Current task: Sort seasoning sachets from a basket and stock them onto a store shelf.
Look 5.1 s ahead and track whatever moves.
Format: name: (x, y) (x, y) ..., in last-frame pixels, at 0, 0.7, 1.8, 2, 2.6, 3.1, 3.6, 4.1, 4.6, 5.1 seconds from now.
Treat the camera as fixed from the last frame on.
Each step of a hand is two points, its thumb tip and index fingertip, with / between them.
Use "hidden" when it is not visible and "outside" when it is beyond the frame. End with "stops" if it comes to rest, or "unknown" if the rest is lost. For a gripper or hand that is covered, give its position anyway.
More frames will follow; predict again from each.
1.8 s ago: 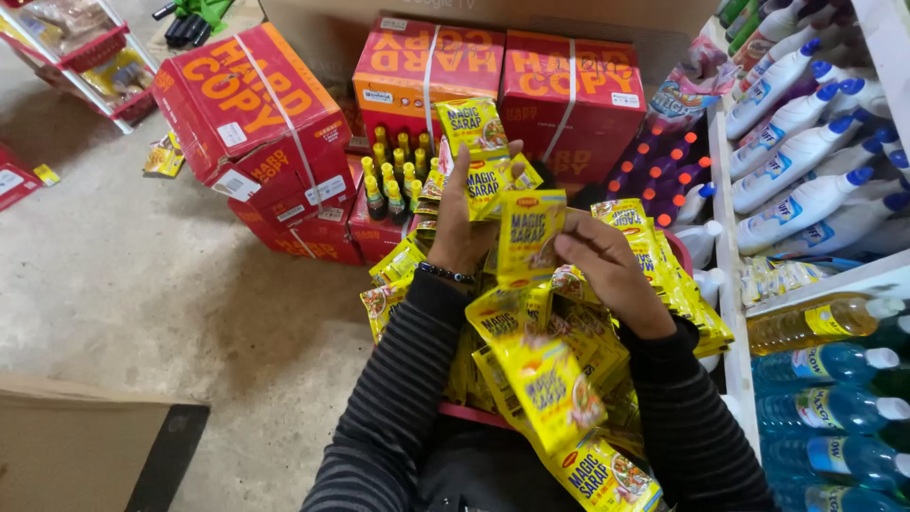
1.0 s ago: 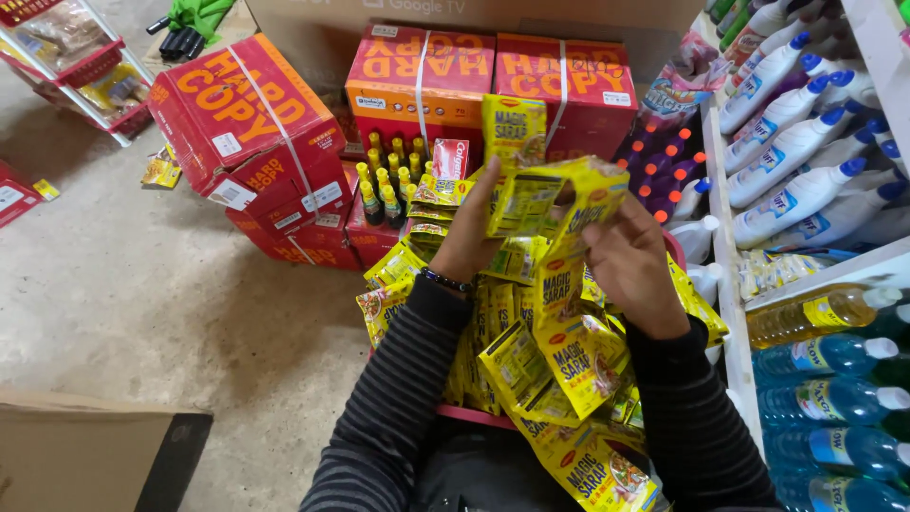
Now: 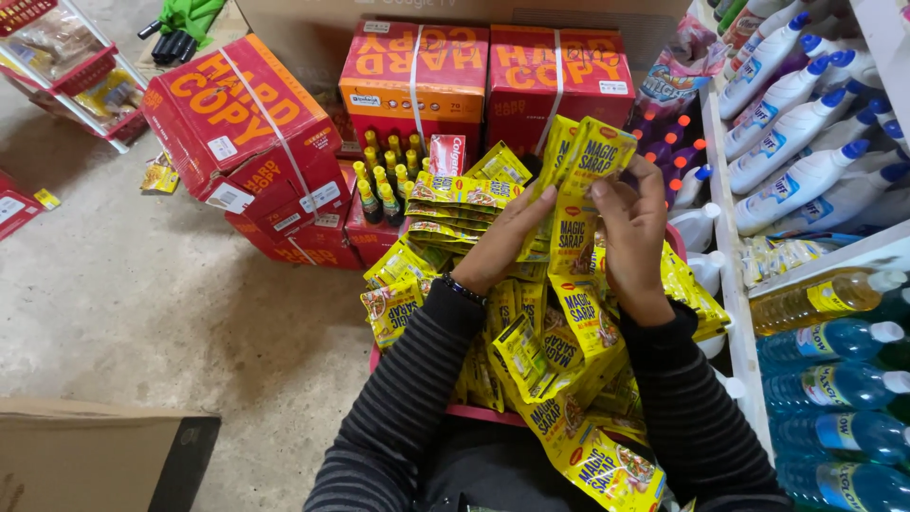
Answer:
long yellow Magic Sarap sachet strip: (576, 263) (561, 263) (512, 279) (512, 280) (541, 259) (562, 261) (567, 265) (584, 269) (591, 272) (573, 259)
left hand: (552, 191)/(578, 178) (560, 206)/(578, 198) (439, 162)/(483, 157) (429, 162)/(474, 153) (445, 161)/(468, 148) (510, 184)/(526, 171) (519, 195)/(532, 173) (549, 221)/(567, 199) (554, 222)/(566, 213) (556, 216)/(561, 191)
right hand: (600, 183)/(615, 157) (589, 192)/(594, 165) (549, 234)/(538, 202) (548, 316)/(521, 290) (563, 277)/(542, 228) (593, 220)/(582, 190) (605, 205)/(601, 187) (616, 207)/(636, 171) (627, 196)/(633, 176) (614, 182)/(626, 148)

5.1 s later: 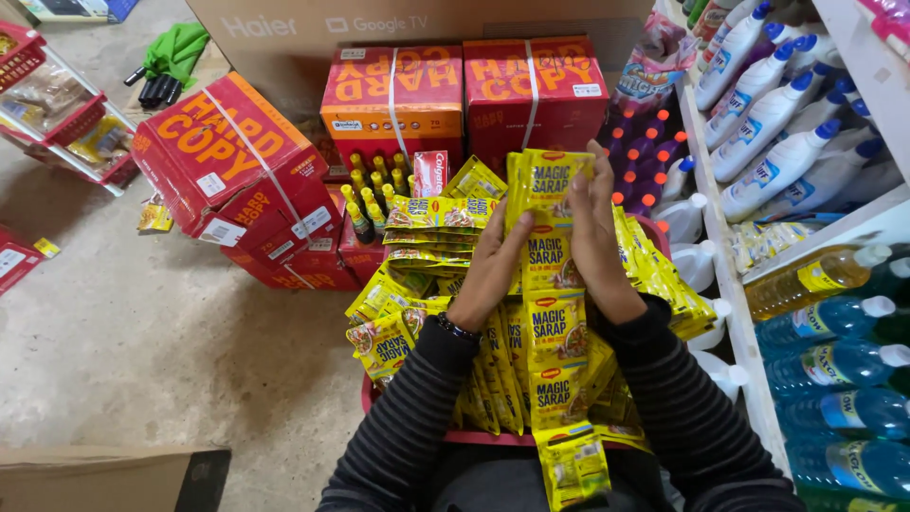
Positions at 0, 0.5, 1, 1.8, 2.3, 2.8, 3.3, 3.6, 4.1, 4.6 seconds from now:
long yellow Magic Sarap sachet strip: (550, 256) (522, 254) (479, 249) (515, 219) (539, 217) stops
left hand: (529, 215)/(534, 191) (489, 196)/(518, 192) (411, 188)/(446, 177) (456, 196)/(466, 185) (503, 226)/(503, 192) (509, 225)/(512, 191) (505, 226)/(504, 196) (504, 225)/(502, 199) (497, 216)/(508, 199) (528, 221)/(527, 194)
right hand: (580, 178)/(590, 144) (559, 192)/(553, 159) (538, 331)/(558, 300) (590, 245)/(580, 214) (588, 226)/(581, 168) (573, 212)/(584, 182) (569, 209)/(585, 196) (566, 209)/(585, 200) (566, 206)/(582, 198) (557, 203)/(580, 179)

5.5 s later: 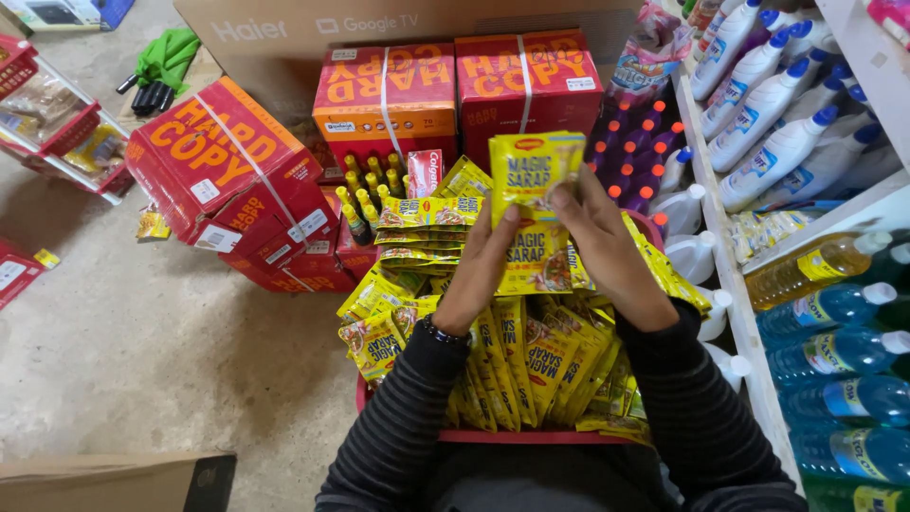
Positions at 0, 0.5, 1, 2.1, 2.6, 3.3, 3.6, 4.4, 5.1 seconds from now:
long yellow Magic Sarap sachet strip: (533, 213) (586, 182) (862, 186) outside outside outside outside outside outside
left hand: (513, 209)/(524, 189) (568, 167)/(592, 174) (858, 146)/(860, 156) outside outside outside outside outside outside
right hand: (558, 192)/(543, 161) (618, 182)/(675, 90) (904, 228)/outside outside outside outside outside outside outside

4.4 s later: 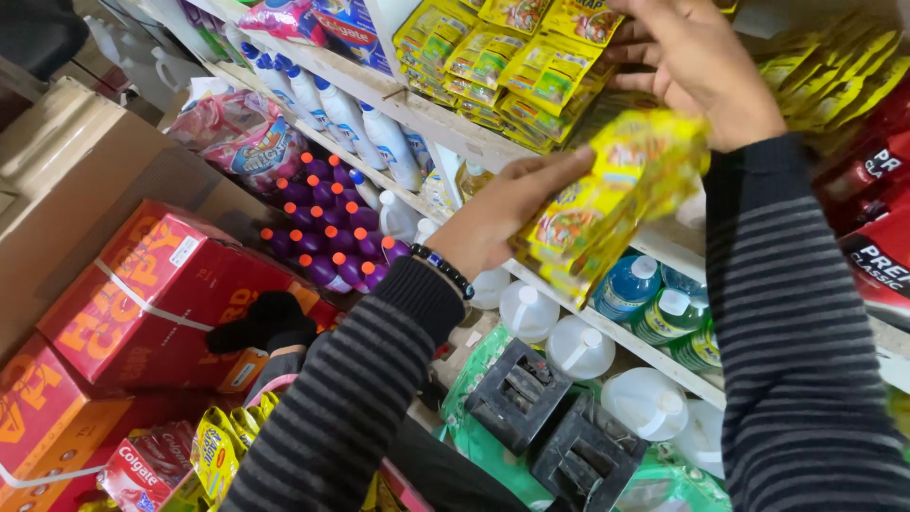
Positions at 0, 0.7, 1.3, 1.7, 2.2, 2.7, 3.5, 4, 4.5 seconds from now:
long yellow Magic Sarap sachet strip: (609, 199) (597, 133) (628, 120) (624, 91) (617, 94) (611, 89) (616, 94) (616, 94) hidden
left hand: (583, 163)/(582, 180) (575, 114)/(589, 109) (572, 103)/(562, 93) (628, 156)/(599, 90) (611, 170)/(570, 106) (572, 174)/(629, 130) (543, 203)/(602, 149) (156, 459)/outside outside
right hand: (625, 1)/(603, 13) (660, 12)/(643, 46) (657, 56)/(663, 49) (656, 34)/(674, 23) (648, 50)/(681, 44) (643, 42)/(696, 29) (690, 21)/(696, 49) (706, 9)/(708, 9) unknown

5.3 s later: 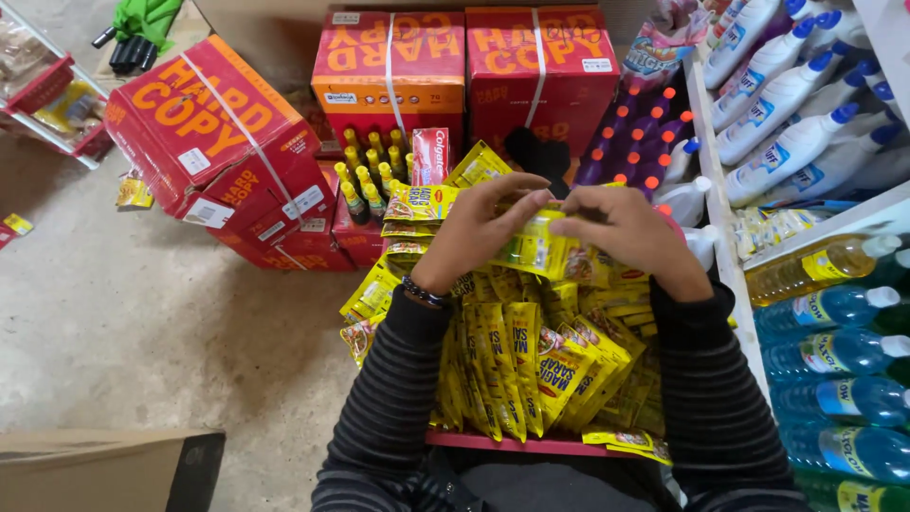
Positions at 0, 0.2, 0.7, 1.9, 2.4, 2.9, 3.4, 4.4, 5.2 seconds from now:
short yellow Magic Sarap sachet strip: (552, 249) (567, 217) (545, 216) (684, 398) (683, 379) (661, 384) (649, 383) stops
yellow Magic Sarap sachet strip: (623, 256) (623, 256) (623, 256) (623, 256) (623, 256) (623, 256) (614, 251) (612, 191) (512, 252)
left hand: (540, 203)/(544, 186) (539, 199)/(541, 154) (461, 152)/(514, 167) (640, 390)/(669, 318) (650, 358)/(692, 284) (616, 275)/(631, 250) (584, 243)/(586, 218) (570, 184)/(562, 125) (388, 123)/(413, 110)
right hand: (554, 234)/(563, 226) (586, 197)/(581, 202) (574, 228)/(566, 213) (662, 340)/(670, 335) (708, 318)/(704, 312) (658, 380)/(683, 371) (668, 278)/(678, 254) (647, 152)/(636, 132) (590, 210)/(582, 207)

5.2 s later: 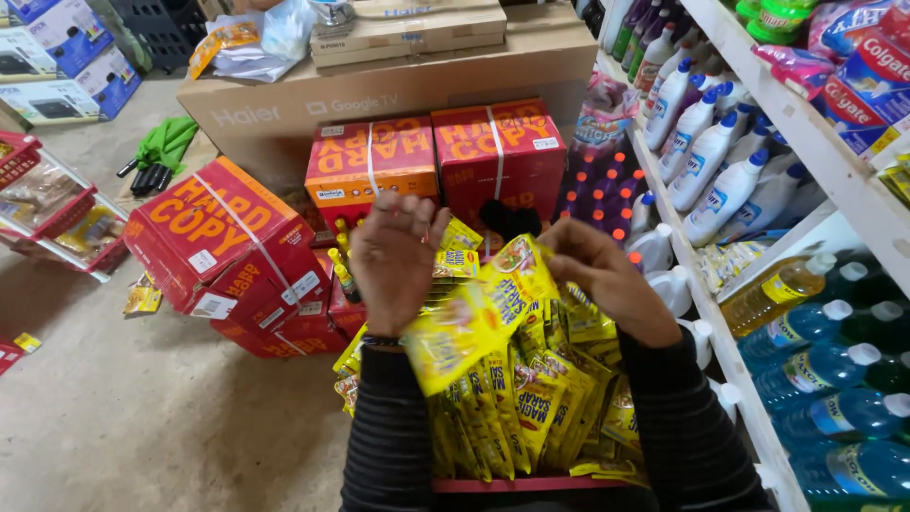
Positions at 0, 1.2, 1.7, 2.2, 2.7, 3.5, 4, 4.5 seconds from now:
yellow Magic Sarap sachet strip: (486, 310) (405, 283) (427, 327) (503, 327) (508, 332) (488, 321) (473, 312) (488, 306)
left hand: (372, 216)/(392, 204) (248, 267)/(267, 230) (311, 241)/(347, 212) (450, 239)/(487, 233) (441, 234)/(487, 225) (387, 242)/(434, 218) (361, 250)/(406, 220) (390, 233)/(456, 229)
right hand: (547, 268)/(541, 266) (539, 344)/(515, 278) (506, 346)/(491, 293) (500, 281)/(491, 265) (502, 277)/(488, 274) (502, 352)/(477, 331) (522, 350)/(487, 331) (525, 348)/(487, 286)

